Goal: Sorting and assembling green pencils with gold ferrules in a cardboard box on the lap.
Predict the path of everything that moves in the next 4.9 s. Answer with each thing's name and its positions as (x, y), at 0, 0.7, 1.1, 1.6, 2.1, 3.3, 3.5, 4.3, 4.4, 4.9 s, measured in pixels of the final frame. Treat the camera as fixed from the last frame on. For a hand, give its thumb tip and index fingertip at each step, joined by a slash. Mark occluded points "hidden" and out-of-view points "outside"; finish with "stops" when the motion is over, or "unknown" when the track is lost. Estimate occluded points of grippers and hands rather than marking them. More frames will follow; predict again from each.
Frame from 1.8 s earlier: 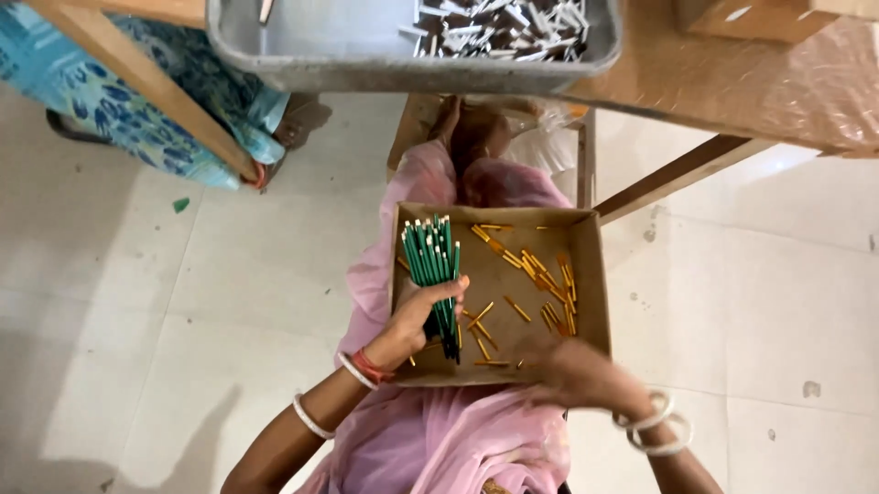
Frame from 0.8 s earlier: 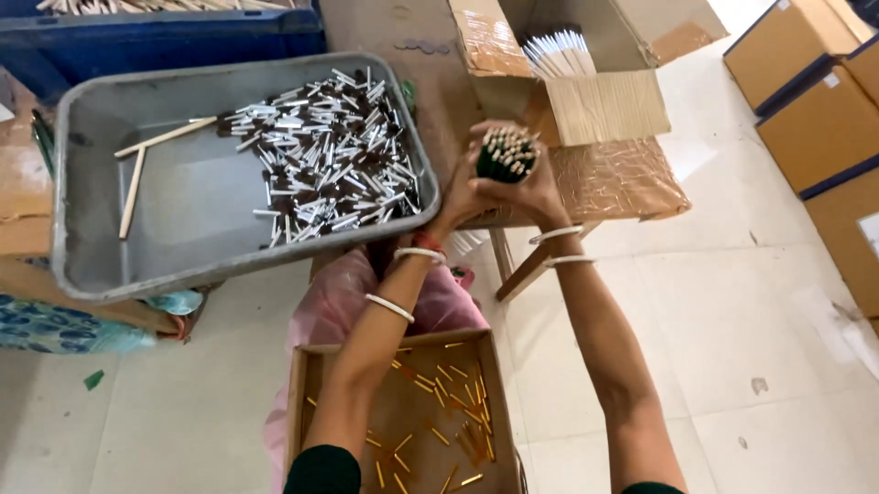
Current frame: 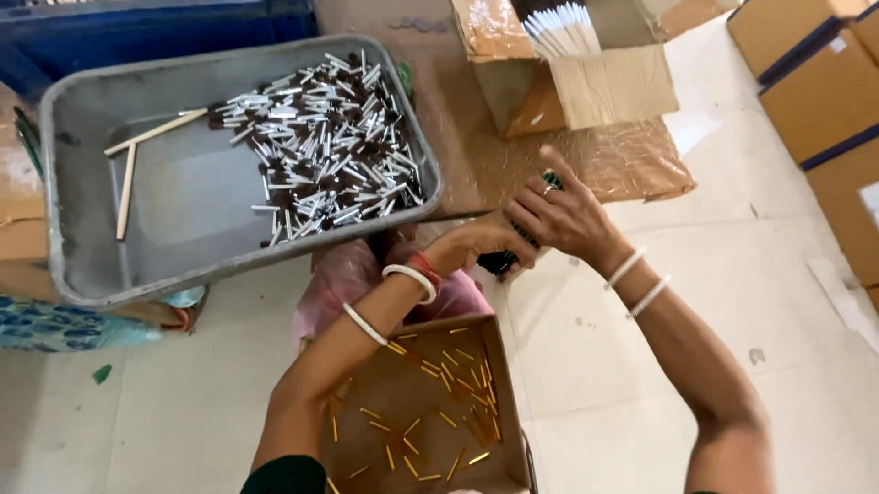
bundle of green handles: (523, 226) (490, 174) (525, 183) (514, 173) (519, 164) hidden hidden outside outside outside
left hand: (530, 260)/(530, 247) (523, 176)/(507, 176) (533, 227)/(535, 181) (526, 202)/(516, 172) (526, 191)/(512, 177) (37, 161)/outside (15, 156)/outside outside stops
right hand: (524, 213)/(515, 201) (490, 227)/(505, 184) (493, 178)/(501, 178) (475, 164)/(491, 157) (489, 140)/(489, 125) unknown

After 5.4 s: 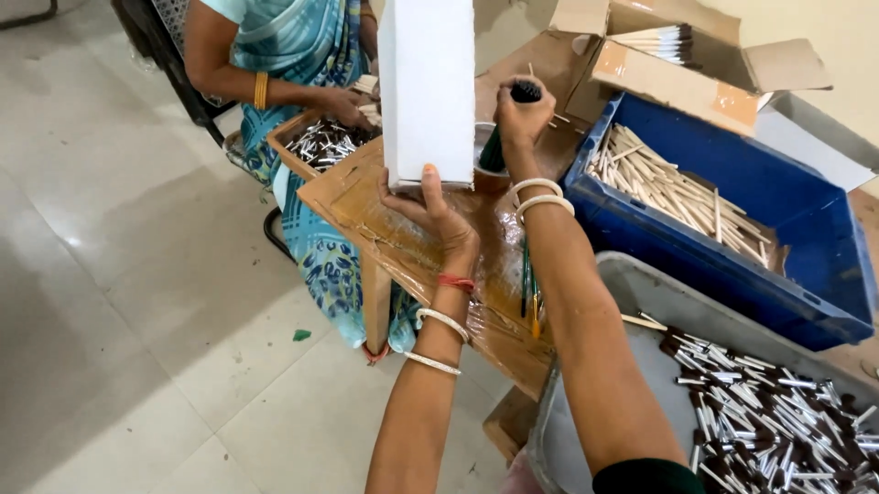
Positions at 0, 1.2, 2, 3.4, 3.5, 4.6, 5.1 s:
bundle of green handles: (507, 126) (571, 56) (461, 244) (510, 240) (518, 240) outside outside
tall white box: (429, 91) (472, 137) (482, 186) (482, 186) (482, 186) hidden hidden
left hand: (426, 171)/(386, 168) (495, 184)/(432, 142) (389, 458)/(365, 436) outside outside outside outside
right hand: (504, 84)/(506, 81) outside (451, 203)/(455, 206) (493, 216)/(521, 201) (502, 216)/(527, 205) outside outside

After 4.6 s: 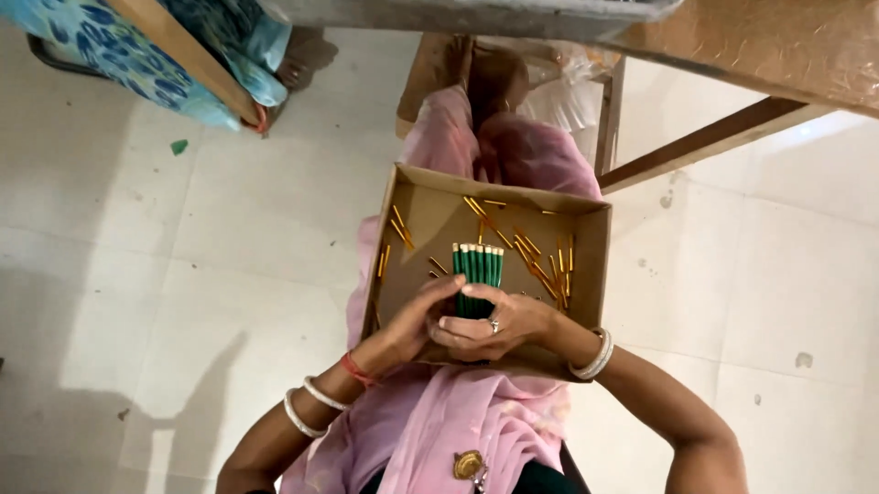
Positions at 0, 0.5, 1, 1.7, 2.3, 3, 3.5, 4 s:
bundle of green handles: (477, 291) (455, 277) (360, 257) (404, 258) (397, 257) (426, 264) (437, 271) (446, 276)
green brush handle: hidden hidden (397, 233) (442, 244) (441, 242) (467, 257) (479, 272) (490, 283)
left hand: (453, 285)/(467, 292) (453, 300)/(466, 290) (395, 265)/(396, 262) (433, 260)/(432, 260) (429, 261)/(429, 255) (457, 270)/(456, 265) (466, 287)/(465, 280) (472, 289)/(476, 287)
right hand: (459, 337)/(438, 330) (458, 326)/(434, 330) (433, 305)/(410, 296) (559, 377)/(539, 354) (426, 262)/(415, 249) (489, 336)/(488, 323) (518, 302)/(518, 292) (564, 231)/(555, 227)

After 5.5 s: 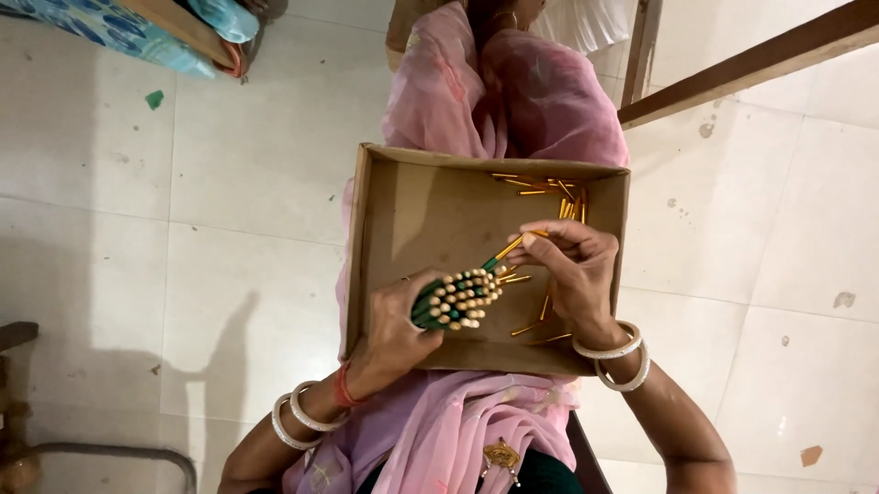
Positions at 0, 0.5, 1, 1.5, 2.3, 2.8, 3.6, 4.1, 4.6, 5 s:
bundle of green handles: (448, 302) (432, 294) (425, 284) (428, 289) (406, 269) (416, 267) (421, 282) (430, 286) stops
gold ferrule with bristles: (519, 243) (529, 255) (523, 238) (508, 224) (491, 204) (506, 215) (481, 216) stops
green brush handle: (474, 276) (468, 315) (476, 292) (467, 272) (455, 271) (460, 272) (478, 246) stops
left hand: (454, 310)/(452, 284) (457, 314)/(468, 303) (461, 305)/(462, 292) (454, 296)/(451, 277) (448, 282)/(445, 267) (453, 284)/(452, 272) (444, 296)/(453, 279) (457, 311)/(457, 297) stops
right hand: (534, 239)/(526, 230) (530, 256)/(534, 250) (523, 263)/(496, 263) (541, 264)/(498, 254) (644, 154)/(665, 99) (703, 136)/(684, 86) (514, 253)/(513, 229) (515, 299)/(504, 283) (524, 271)/(526, 255) (530, 262)/(525, 255)

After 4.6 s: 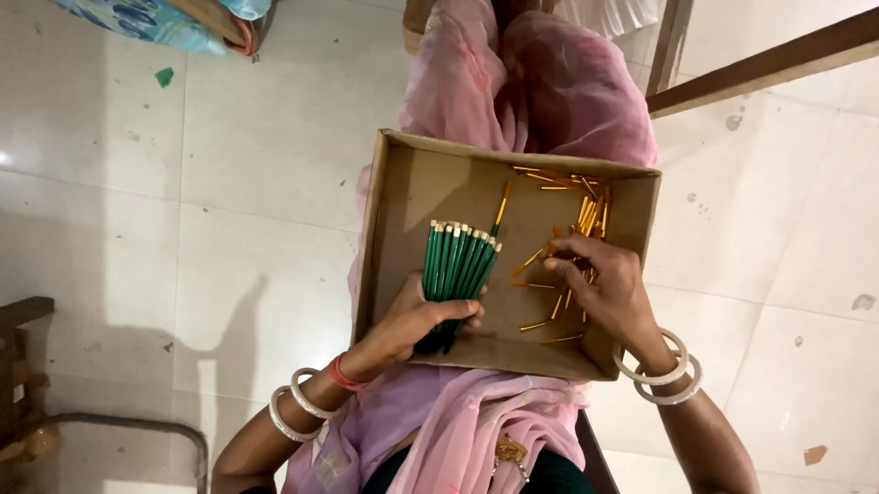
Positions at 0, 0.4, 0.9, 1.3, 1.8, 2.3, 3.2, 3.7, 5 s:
bundle of green handles: (452, 280) (453, 279) (455, 286) (464, 295) (466, 291) (468, 289) (465, 276) (461, 289) (439, 286)
gold ferrule with bristles: (560, 261) (558, 249) (556, 249) (567, 257) (555, 266) (553, 260) (544, 243) (530, 232) (508, 207)
green brush handle: hidden hidden (504, 286) (514, 307) (513, 309) (519, 297) (516, 289) (506, 295) (503, 254)
left hand: (474, 304)/(480, 292) (479, 305)/(477, 296) (487, 315)/(477, 305) (488, 329)/(484, 318) (491, 326)/(485, 316) (487, 313)/(480, 288) (496, 303)/(482, 301) (483, 308)/(483, 302) (471, 306)/(471, 298)
right hand: (549, 267)/(552, 250) (556, 258)/(551, 250) (566, 250)/(560, 242) (581, 252)/(575, 244) (565, 261)/(564, 253) (561, 272)/(554, 255) (572, 277)/(527, 277) (658, 242)/(639, 190) (550, 271)/(541, 249)

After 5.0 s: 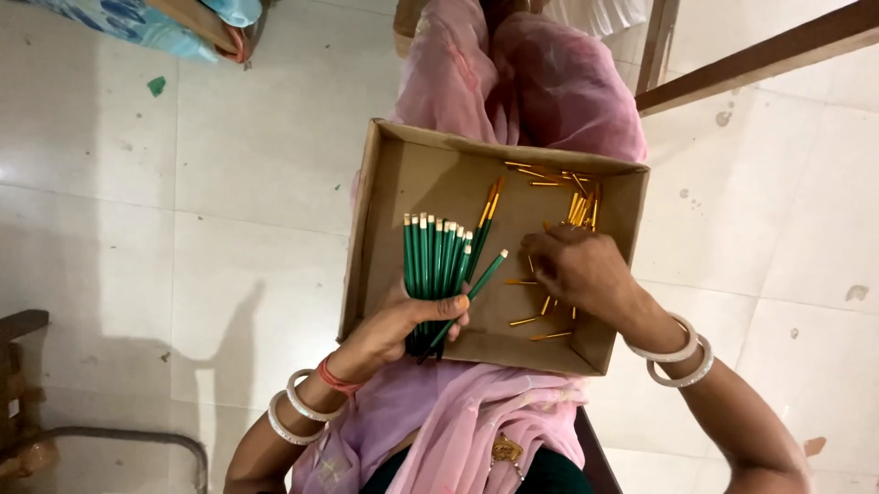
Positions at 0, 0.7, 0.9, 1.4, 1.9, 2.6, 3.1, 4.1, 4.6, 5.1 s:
bundle of green handles: (433, 281) (433, 278) (439, 284) (451, 295) (455, 294) (460, 291) (453, 293) (430, 266) (523, 223) (641, 91)
gold ferrule with bristles: hidden hidden hidden (583, 245) (565, 260) (574, 253) (567, 259) (484, 205) (484, 205) hidden
green brush handle: (471, 295) (474, 288) (486, 296) (498, 317) (492, 322) (501, 317) (493, 322) (443, 269) stops
left hand: (465, 300)/(465, 293) (470, 296)/(466, 285) (476, 304)/(472, 294) (480, 322)/(480, 310) (481, 318)/(480, 309) (484, 309)/(486, 302) (475, 308)/(484, 306) (467, 272)/(468, 260) (564, 243)/(561, 236) (645, 125)/(657, 109)
right hand: (543, 265)/(533, 244) (527, 265)/(537, 261) (534, 268)/(537, 256) (576, 241)/(568, 234) (555, 253)/(551, 246) (538, 262)/(527, 242) (531, 266)/(525, 265) (509, 260)/(548, 171) (605, 233)/(566, 192) (646, 80)/(632, 78)

